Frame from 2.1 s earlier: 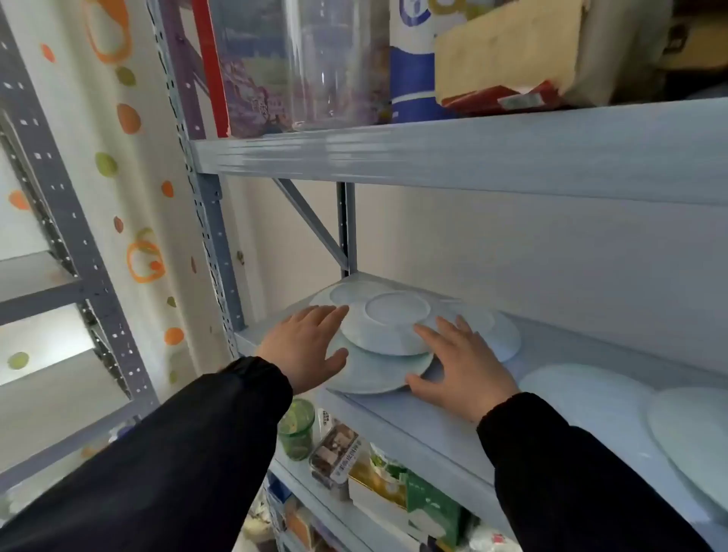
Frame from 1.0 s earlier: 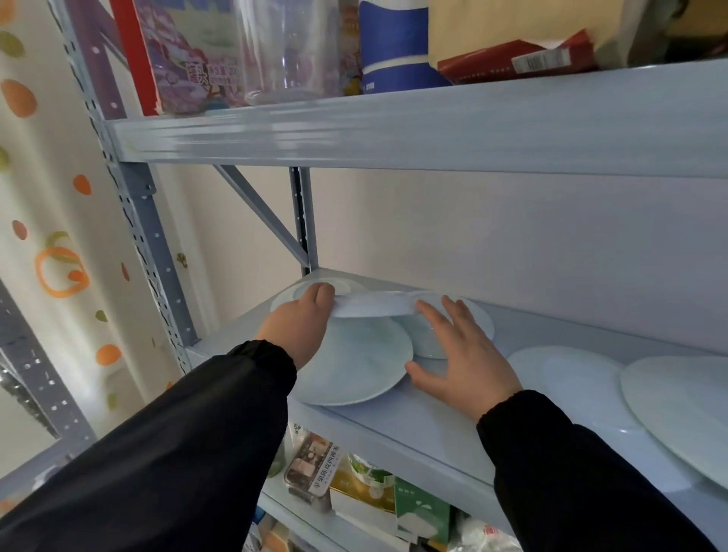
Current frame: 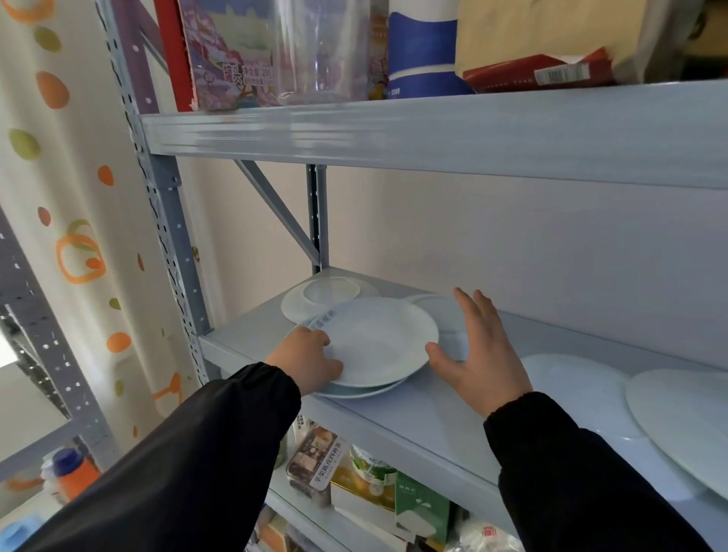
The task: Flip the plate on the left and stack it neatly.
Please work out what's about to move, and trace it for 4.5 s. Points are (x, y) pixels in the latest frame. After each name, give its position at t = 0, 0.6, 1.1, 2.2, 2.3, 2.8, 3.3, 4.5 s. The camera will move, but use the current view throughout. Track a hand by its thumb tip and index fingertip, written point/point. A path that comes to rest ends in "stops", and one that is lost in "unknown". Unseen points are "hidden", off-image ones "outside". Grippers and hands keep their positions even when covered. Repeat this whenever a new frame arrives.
pale blue-white plate: (444, 321) (444, 321) (447, 319) (476, 334) (477, 334) (481, 334) (484, 254) (329, 333)
left hand: (340, 360)/(326, 338) (332, 333)/(322, 306) (343, 335)/(338, 308) (389, 354)/(387, 329) (389, 356)/(388, 333) (394, 359)/(391, 327) (369, 336)/(369, 302) (247, 338)/(255, 314)
right hand: (430, 345)/(458, 287) (455, 321)/(464, 275) (458, 354)/(445, 316) (477, 316)/(505, 298) (476, 310)/(502, 297) (494, 308)/(513, 298) (488, 246)/(494, 239) (304, 377)/(319, 371)

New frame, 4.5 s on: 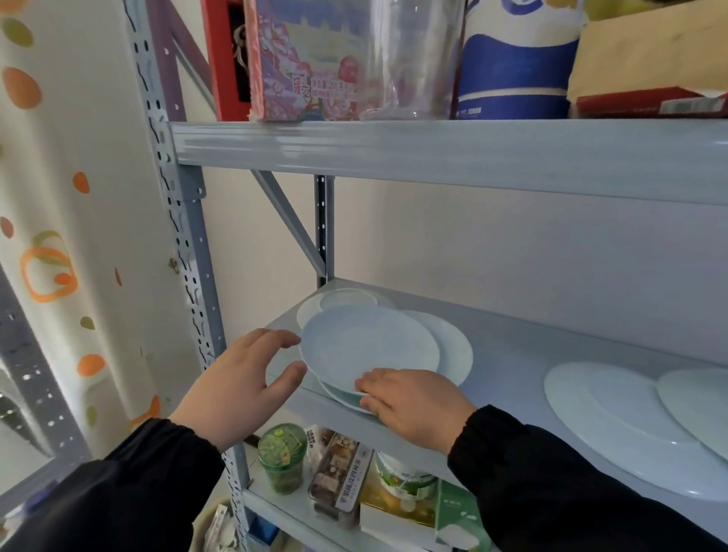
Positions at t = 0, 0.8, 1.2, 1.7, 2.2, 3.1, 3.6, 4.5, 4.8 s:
pale blue-white plate: (344, 304) (344, 304) (345, 302) (300, 326) (288, 339) (275, 361) (250, 324) (447, 323) (457, 342)
left hand: (302, 360)/(300, 333) (286, 323)/(292, 293) (323, 331)/(328, 302) (287, 354)/(289, 321) (281, 388)/(284, 330) (219, 398)/(247, 364) (167, 356)/(184, 317) (334, 324)/(324, 291) (328, 361)/(317, 314)
right hand: (360, 397)/(362, 389) (378, 363)/(369, 301) (358, 356)/(348, 295) (332, 372)/(321, 311) (323, 436)/(319, 351) (358, 409)/(353, 341) (361, 407)/(361, 336) (513, 391)/(462, 361) (504, 378)/(459, 363)

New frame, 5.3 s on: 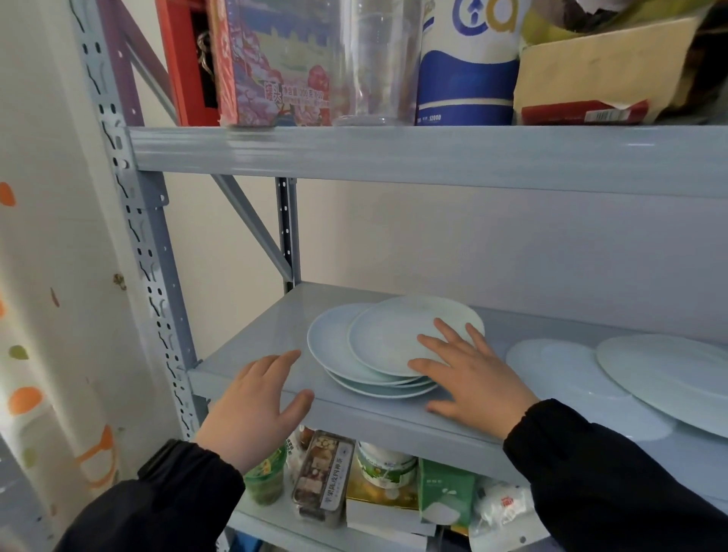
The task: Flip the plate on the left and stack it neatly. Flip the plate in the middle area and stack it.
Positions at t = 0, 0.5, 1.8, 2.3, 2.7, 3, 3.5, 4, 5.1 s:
pale blue-white plate: (350, 345) (329, 331) (313, 322) stops
pale blue-white plate: (416, 335) (384, 324) (343, 310) stops
pale blue-white plate: (383, 392) (365, 371) (340, 343) stops
pale blue-white plate: (580, 385) (580, 385) (580, 385) (580, 385) (536, 375) (544, 379) (511, 409) (519, 325) (517, 354)
left hand: (310, 383)/(297, 338) (302, 394)/(292, 346) (447, 403)/(434, 352) (591, 428)/(558, 369) (665, 432)/(615, 379) (663, 443)/(615, 388) (570, 484)/(579, 433) (542, 345)/(538, 334) (553, 392)/(511, 353)
right hand: (428, 411)/(414, 367) (392, 370)/(377, 345) (527, 400)/(529, 331) (706, 436)/(701, 362) (715, 448)/(686, 398) (712, 454)/(674, 407) (716, 449)/(681, 408) outside/(692, 388) outside/(694, 388)

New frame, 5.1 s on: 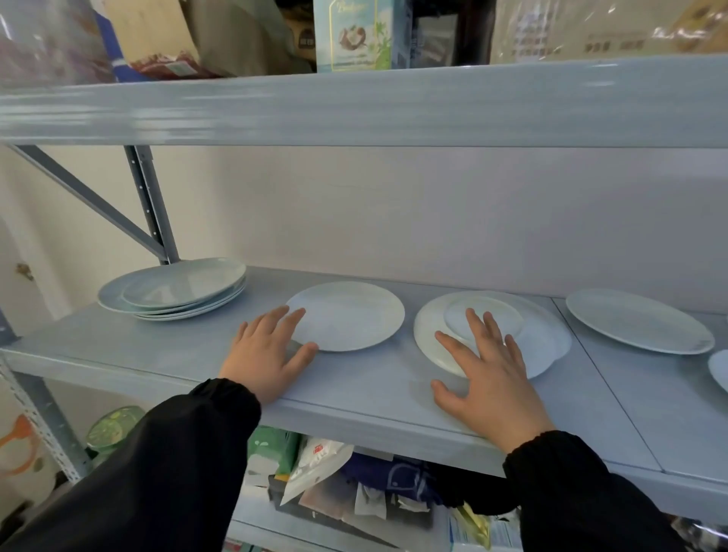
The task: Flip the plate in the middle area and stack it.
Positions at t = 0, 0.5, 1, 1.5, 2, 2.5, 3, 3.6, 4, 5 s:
pale blue-white plate: (482, 330) (482, 330) (482, 330) (466, 360) (459, 392) (467, 324) (394, 306) (359, 313) (360, 312) (379, 312)
left hand: (311, 342)/(301, 311) (275, 355)/(275, 318) (269, 357)/(276, 323) (262, 357)/(273, 324) (263, 355)/(274, 324) (263, 354)/(273, 321) (262, 354)/(271, 327) (264, 354)/(271, 354) (267, 354)/(271, 354) (261, 353)/(265, 354)
right hand: (439, 379)/(439, 331) (441, 372)/(452, 323) (436, 378)/(455, 331) (416, 400)/(455, 363) (424, 445)/(447, 392) (491, 355)/(501, 311) (427, 321)/(428, 298) (395, 320)/(393, 303) (405, 317)/(404, 300) (561, 409)/(560, 376)

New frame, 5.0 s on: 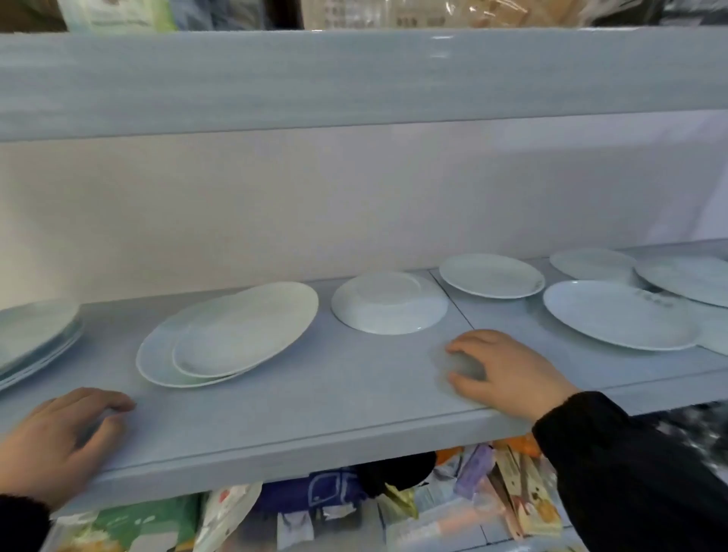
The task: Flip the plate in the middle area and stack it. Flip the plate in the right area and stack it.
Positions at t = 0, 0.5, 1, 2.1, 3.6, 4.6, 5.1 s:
pale blue-white plate: (389, 302) (389, 302) (395, 300) (418, 420) (190, 332) (178, 333) (178, 333)
left hand: (116, 414)/(125, 412) (308, 354)/(310, 324) (425, 346)/(409, 296) (388, 504)/(425, 436) (143, 353)/(124, 357) (384, 405)/(373, 378) (383, 404)/(374, 376)
right hand: (451, 373)/(446, 343) (476, 366)/(471, 348) (477, 366)/(467, 344) (479, 357)/(477, 359) (397, 392)/(383, 361) (472, 384)/(457, 344) (471, 315)/(464, 294)

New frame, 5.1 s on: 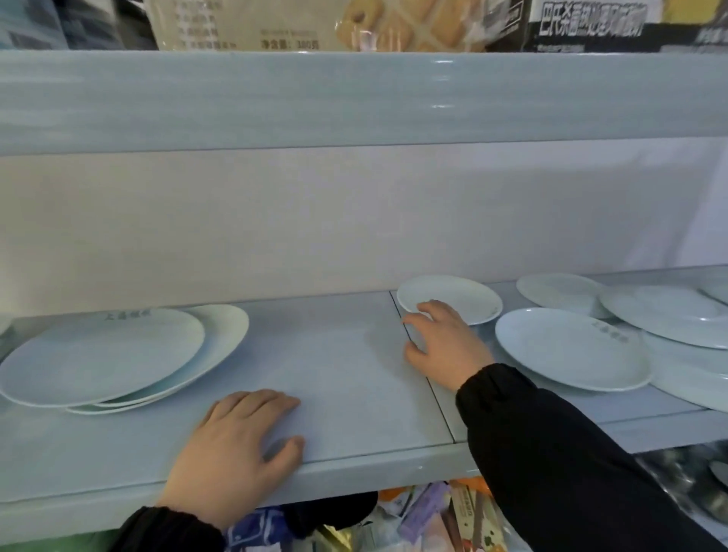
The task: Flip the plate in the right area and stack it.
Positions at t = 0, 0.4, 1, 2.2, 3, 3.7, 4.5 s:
small white plate: (449, 298) (448, 301) (434, 309) (394, 343) stops
white plate with lettering: (573, 348) (573, 348) (573, 348) (573, 348) (573, 348) (574, 338) (540, 338)
left hand: (294, 440)/(294, 407) (291, 436)/(292, 402) (293, 435)/(292, 404) (291, 439)/(292, 402) (311, 416)/(294, 412) (310, 411)/(295, 397) (303, 407)/(296, 393)
right hand: (409, 342)/(406, 319) (412, 347)/(410, 321) (408, 359)/(421, 352) (383, 423)/(378, 385) (470, 407)/(468, 365) (519, 381)/(522, 370) (529, 371)/(517, 354)

